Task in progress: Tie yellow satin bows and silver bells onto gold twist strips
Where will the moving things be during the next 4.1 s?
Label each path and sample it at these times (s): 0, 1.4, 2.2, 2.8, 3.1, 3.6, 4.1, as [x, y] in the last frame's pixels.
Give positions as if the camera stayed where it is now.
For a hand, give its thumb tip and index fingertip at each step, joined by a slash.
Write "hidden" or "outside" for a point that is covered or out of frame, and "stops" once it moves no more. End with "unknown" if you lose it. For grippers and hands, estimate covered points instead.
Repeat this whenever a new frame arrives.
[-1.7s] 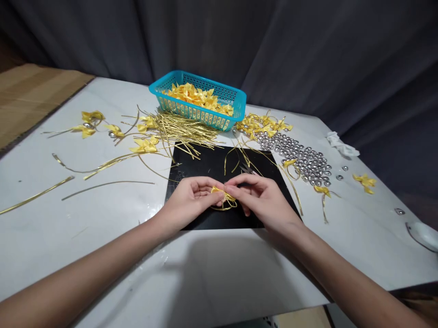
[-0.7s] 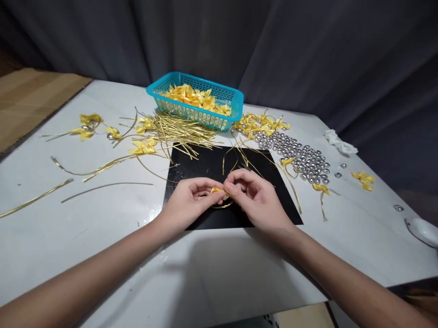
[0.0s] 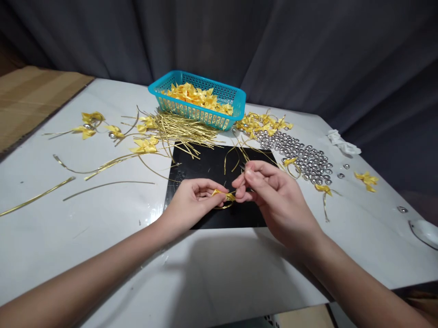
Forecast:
yellow satin bow: [225, 195] [224, 199] [226, 201] [229, 201] [229, 201] [229, 205] [230, 210]
gold twist strip: [229, 202] [238, 196] [238, 204] [241, 195] [241, 196] stops
left hand: [230, 195]/[230, 195] [227, 203]/[224, 203] [226, 205]/[225, 205] [230, 202]/[232, 201] [233, 200]/[231, 200] [230, 209]/[230, 207] [232, 213]/[233, 210]
right hand: [241, 170]/[243, 175] [254, 164]/[250, 167] [254, 172]/[268, 175] [269, 158]/[291, 168] [268, 159]/[291, 168] [263, 169]/[287, 171] [269, 155]/[291, 166]

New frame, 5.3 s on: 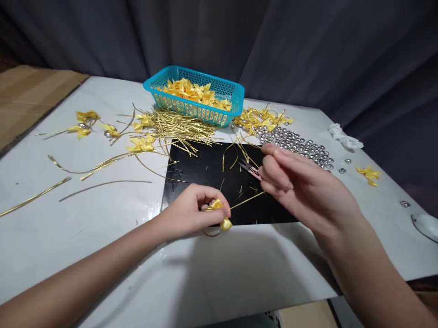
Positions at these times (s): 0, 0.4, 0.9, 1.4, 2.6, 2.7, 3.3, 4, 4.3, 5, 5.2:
yellow satin bow: [221, 214] [219, 211] [218, 213] [217, 213] [227, 199] [226, 197] [226, 196] [223, 189] [222, 189] [221, 192] [220, 193]
gold twist strip: [241, 203] [229, 205] [230, 207] [227, 207] [234, 187] [235, 185] [233, 186] [238, 185] [234, 188] [223, 205] [228, 195]
left hand: [230, 216]/[228, 218] [227, 208]/[225, 217] [223, 215]/[221, 218] [221, 213]/[219, 217] [231, 203]/[232, 199] [231, 201]/[231, 197] [230, 199]/[229, 196] [225, 190]/[225, 187] [224, 190]/[225, 187] [225, 192]/[224, 191] [223, 193]/[222, 192]
right hand: [268, 155]/[277, 161] [235, 206]/[231, 213] [242, 207]/[255, 222] [232, 204]/[260, 221] [251, 181]/[244, 177] [251, 175]/[247, 172] [240, 168]/[243, 150] [254, 169]/[247, 165] [238, 182]/[236, 176] [230, 189]/[230, 194] [235, 192]/[239, 200]

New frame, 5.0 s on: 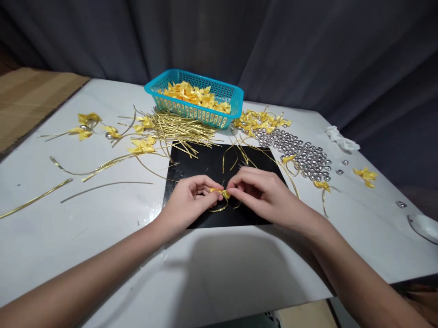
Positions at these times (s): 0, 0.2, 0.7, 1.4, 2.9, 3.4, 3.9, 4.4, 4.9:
gold twist strip: [223, 206] [228, 196] [230, 191] [231, 190] [240, 188] [238, 185] [246, 196] [243, 199] [231, 204]
left hand: [225, 193]/[224, 192] [223, 194]/[222, 192] [226, 195]/[229, 199] [226, 193]/[225, 201] [226, 192]/[226, 199] [227, 193]/[227, 200] [225, 192]/[228, 196] [228, 189]/[228, 190] [225, 193]/[223, 184]
right hand: [230, 190]/[230, 195] [235, 193]/[238, 200] [238, 186]/[239, 193] [240, 181]/[245, 190] [270, 177]/[264, 183] [270, 169]/[265, 170] [281, 194]/[277, 193] [287, 219]/[282, 217] [235, 185]/[223, 178]

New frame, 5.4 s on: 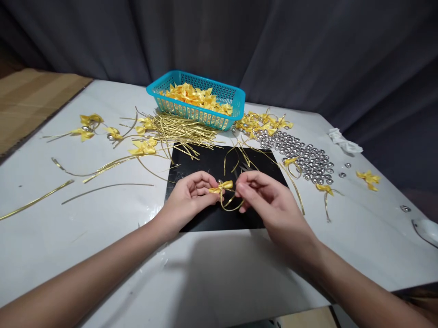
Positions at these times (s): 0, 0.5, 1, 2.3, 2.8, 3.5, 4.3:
gold twist strip: [229, 206] [231, 196] [230, 200] [232, 196] [231, 195] [225, 198] [224, 207]
left hand: [226, 194]/[217, 189] [226, 190]/[214, 186] [222, 186]/[213, 187] [227, 193]/[219, 195] [226, 186]/[219, 189] [223, 185]/[219, 189] [226, 189]/[221, 194]
right hand: [236, 183]/[234, 188] [240, 181]/[241, 189] [241, 183]/[242, 191] [235, 179]/[236, 188] [230, 180]/[231, 190] [228, 189]/[229, 194] [229, 192]/[227, 199]

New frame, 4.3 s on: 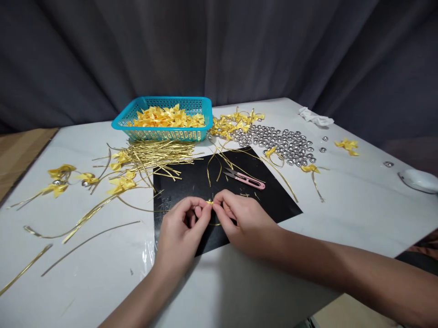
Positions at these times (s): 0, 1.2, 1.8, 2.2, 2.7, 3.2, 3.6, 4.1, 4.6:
yellow satin bow: [210, 202] [200, 198] [209, 203] [204, 202] [203, 200] [204, 201] [205, 201] [206, 199] [202, 196]
gold twist strip: [215, 223] [213, 202] [220, 222] [212, 222] [208, 218] [214, 213] [211, 217] stops
left hand: [211, 205]/[209, 210] [206, 200]/[193, 197] [216, 206]/[203, 206] [212, 206]/[199, 206] [209, 205]/[199, 205] [209, 206]/[200, 206] [212, 207]/[204, 206] [209, 201]/[193, 206] [205, 200]/[183, 206]
right hand: [216, 206]/[216, 213] [231, 176]/[224, 163] [230, 197]/[225, 198] [214, 210]/[214, 204] [206, 212]/[210, 213] [218, 201]/[219, 207] [215, 208]/[215, 214] [211, 210]/[211, 214] [210, 204]/[213, 216]

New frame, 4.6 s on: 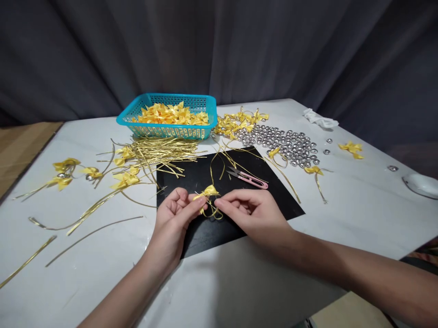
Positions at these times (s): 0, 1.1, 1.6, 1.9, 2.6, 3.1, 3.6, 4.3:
yellow satin bow: [206, 193] [219, 216] [222, 215] [217, 208] [225, 221] [224, 223] [221, 216] [222, 220]
gold twist strip: [214, 211] [223, 227] [223, 228] [221, 223] [225, 228] [230, 229] [225, 227] [226, 231]
left hand: [209, 197]/[187, 203] [227, 215]/[200, 214] [225, 217]/[198, 213] [222, 210]/[193, 210] [226, 221]/[203, 218] [228, 225]/[205, 222] [223, 217]/[201, 217] [225, 220]/[204, 221]
right hand: [214, 202]/[216, 213] [219, 204]/[219, 207] [223, 197]/[224, 204] [224, 195]/[226, 203] [221, 204]/[226, 213] [222, 207]/[226, 218] [221, 200]/[225, 209] [220, 205]/[223, 213]

